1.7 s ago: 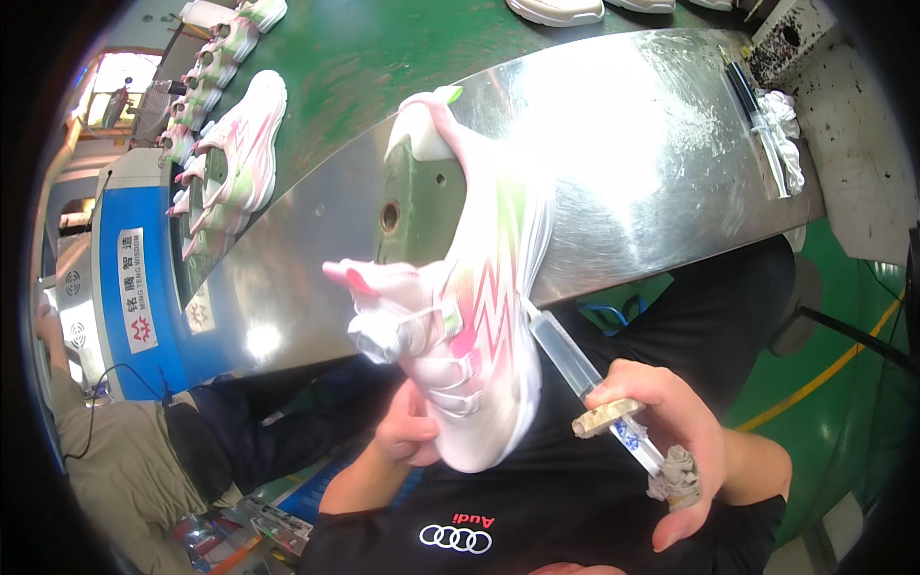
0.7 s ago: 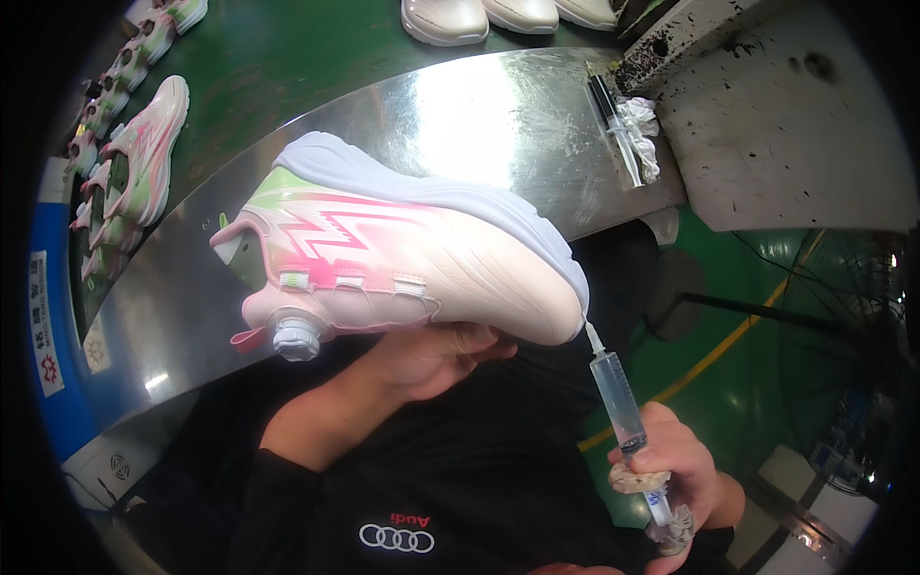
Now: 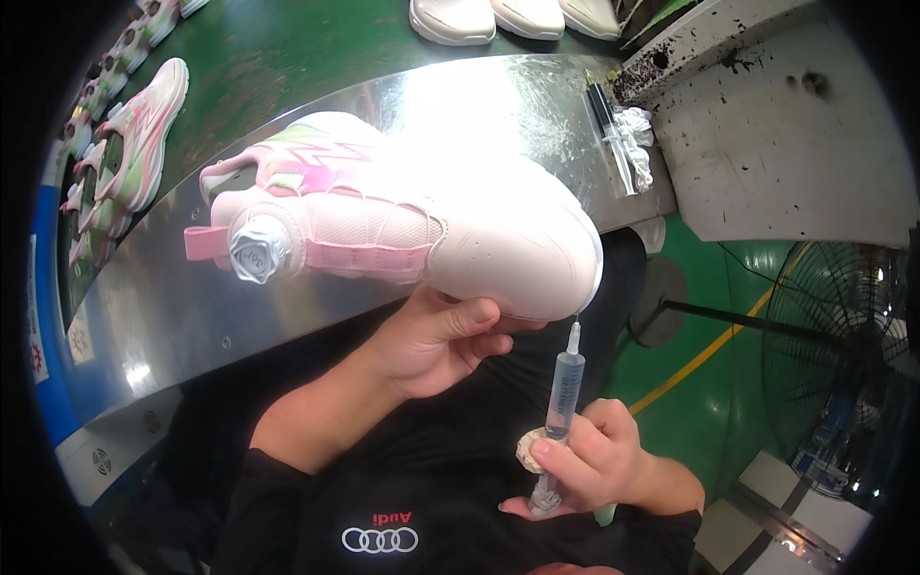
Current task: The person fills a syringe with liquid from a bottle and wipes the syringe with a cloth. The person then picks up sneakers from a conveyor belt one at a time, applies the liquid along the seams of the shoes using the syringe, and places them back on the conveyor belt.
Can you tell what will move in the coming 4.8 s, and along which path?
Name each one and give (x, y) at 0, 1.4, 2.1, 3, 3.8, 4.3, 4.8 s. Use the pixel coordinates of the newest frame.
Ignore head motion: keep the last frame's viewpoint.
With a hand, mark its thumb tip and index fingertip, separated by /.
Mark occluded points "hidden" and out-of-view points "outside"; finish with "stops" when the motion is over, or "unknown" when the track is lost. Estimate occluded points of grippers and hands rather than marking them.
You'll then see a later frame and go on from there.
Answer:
clear syringe with wrapped plunger: (558, 424) (537, 173) (528, 178) (529, 182) (559, 211) (563, 221) (536, 201)
pink and white sneaker: (410, 223) outside stops
pink and white sneaker: (145, 137) (145, 137) (154, 126) (223, 175) (305, 179) (304, 181) (228, 237)
left hand: (485, 302)/(516, 271) (347, 92)/(366, 89) (105, 184)/(122, 187) (174, 269)/(211, 291) (253, 93)/(252, 105) (240, 96)/(249, 60) (228, 227)/(223, 127)
right hand: (516, 494)/(535, 446) (489, 247)/(534, 166) (483, 244)/(527, 165) (485, 248)/(529, 164) (531, 267)/(550, 176) (550, 297)/(564, 186) (831, 427)/(575, 147)

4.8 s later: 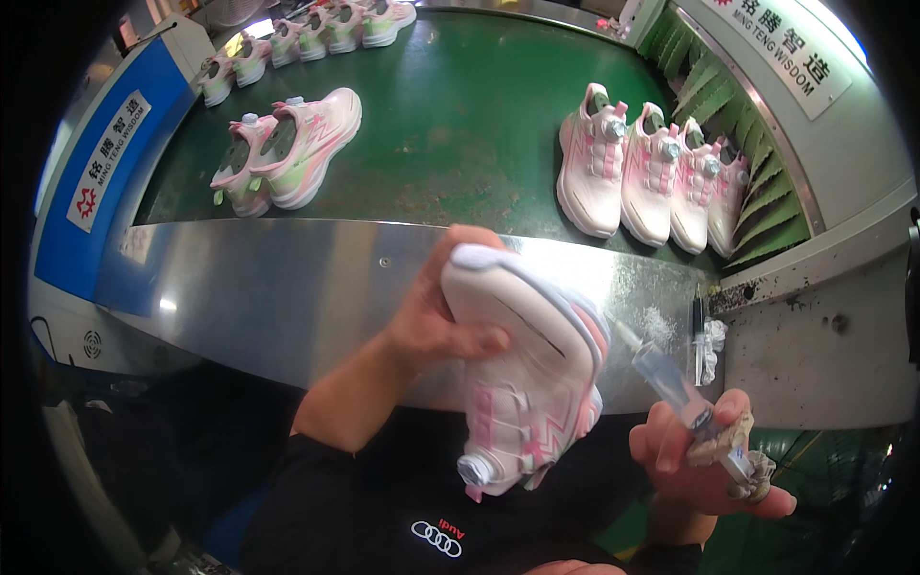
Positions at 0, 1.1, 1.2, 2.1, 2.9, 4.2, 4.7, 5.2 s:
clear syringe with wrapped plunger: (693, 413) (657, 448) (659, 447) (634, 432) (622, 472) (592, 452) (591, 467) (620, 533)
pink and white sneaker: (529, 367) (505, 394) (503, 390) (525, 336) (520, 339) (447, 359) (517, 388) (556, 406)
left hand: (498, 345)/(498, 252) (515, 403)/(526, 291) (513, 399)/(521, 285) (456, 266)/(477, 218) (457, 208)/(502, 216) (342, 345)/(347, 322) (414, 473)/(432, 428) (492, 500)/(532, 458)
right hand: (785, 516)/(723, 404) (774, 547)/(690, 454) (770, 551)/(691, 455) (716, 526)/(654, 430) (680, 548)/(636, 475) (600, 548)/(594, 447) (596, 571)/(596, 468) outside/(623, 531)

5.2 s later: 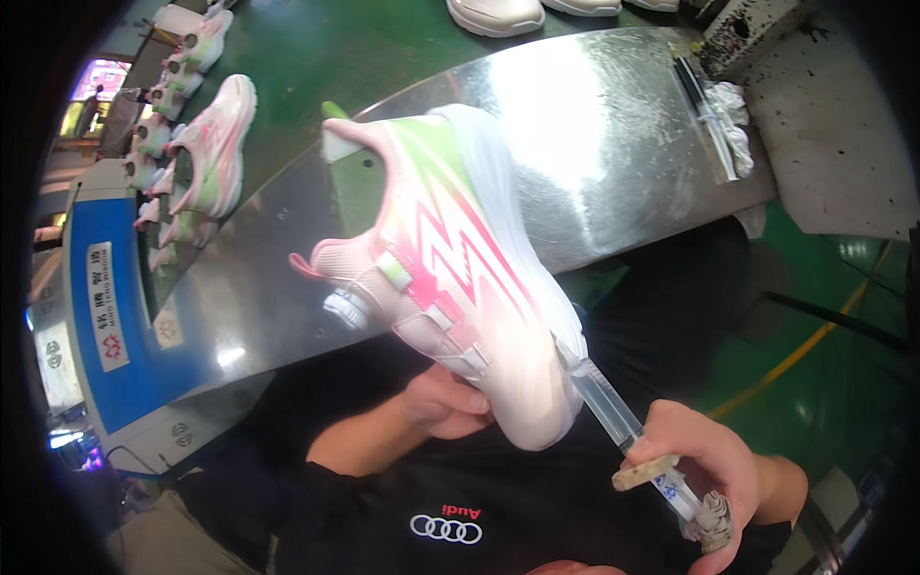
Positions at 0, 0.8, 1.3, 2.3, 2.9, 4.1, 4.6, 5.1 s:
clear syringe with wrapped plunger: (635, 446) (719, 458) (685, 445) (652, 429) (666, 199) (641, 153) (644, 156) (670, 181)
pink and white sneaker: (453, 273) (531, 244) (537, 219) (531, 202) (448, 242) outside stops
pink and white sneaker: (214, 147) (214, 147) (214, 147) (214, 147) (214, 147) (229, 134) (272, 175) (363, 183)
left hand: (478, 408)/(523, 338) (586, 335)/(608, 289) (609, 299)/(634, 260) (611, 289)/(648, 262) (408, 380)/(435, 295) (183, 202)/(196, 199) (199, 226)/(233, 242) (252, 168)/(272, 166)
right hand: outside/(630, 448) outside/(716, 488) (623, 544)/(666, 470) (594, 495)/(633, 450) (621, 262)/(668, 178) (597, 215)/(644, 133) (595, 221)/(641, 136) (639, 255)/(665, 158)

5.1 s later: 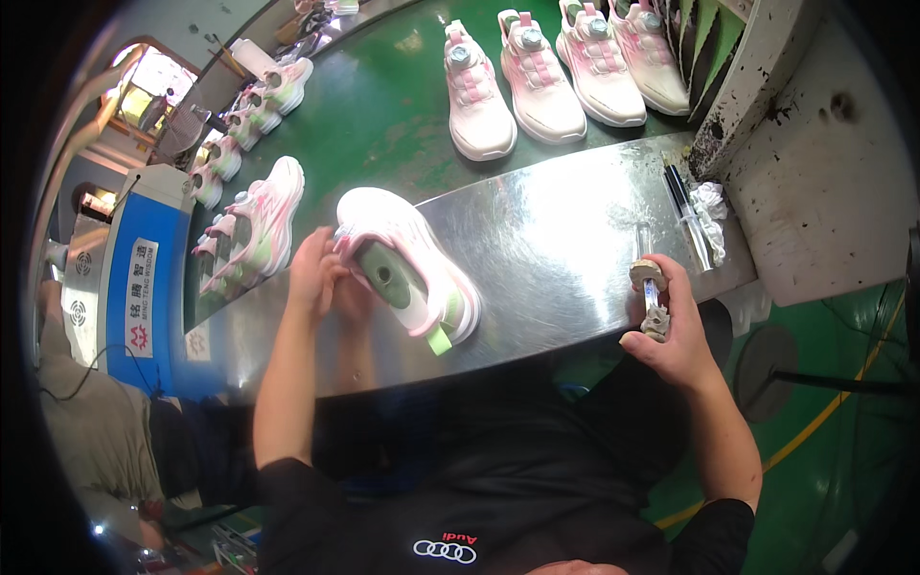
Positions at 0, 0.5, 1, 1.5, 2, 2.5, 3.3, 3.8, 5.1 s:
clear syringe with wrapped plunger: (648, 280) (641, 290) (635, 285) (487, 302) (447, 328) (462, 336) (523, 336) (528, 365) (561, 406)
pink and white sneaker: (407, 263) (411, 246) (321, 283) (301, 311) (315, 332) (304, 328) (283, 277) (302, 263) (416, 291)
left hand: (317, 231)/(333, 233) (381, 152)/(396, 150) (348, 217)/(356, 180) (369, 305)/(368, 221) (373, 346)/(371, 248) (369, 339)/(365, 242) (335, 267)/(369, 215) (325, 244)/(371, 214) (331, 236)/(378, 233)
right hand: (617, 342)/(648, 260) (613, 355)/(643, 262) (672, 393)/(653, 264) (675, 487)/(491, 278) (645, 517)/(426, 313) (652, 533)/(445, 328) (670, 480)/(530, 326) (636, 495)/(530, 359) (623, 509)/(560, 404)

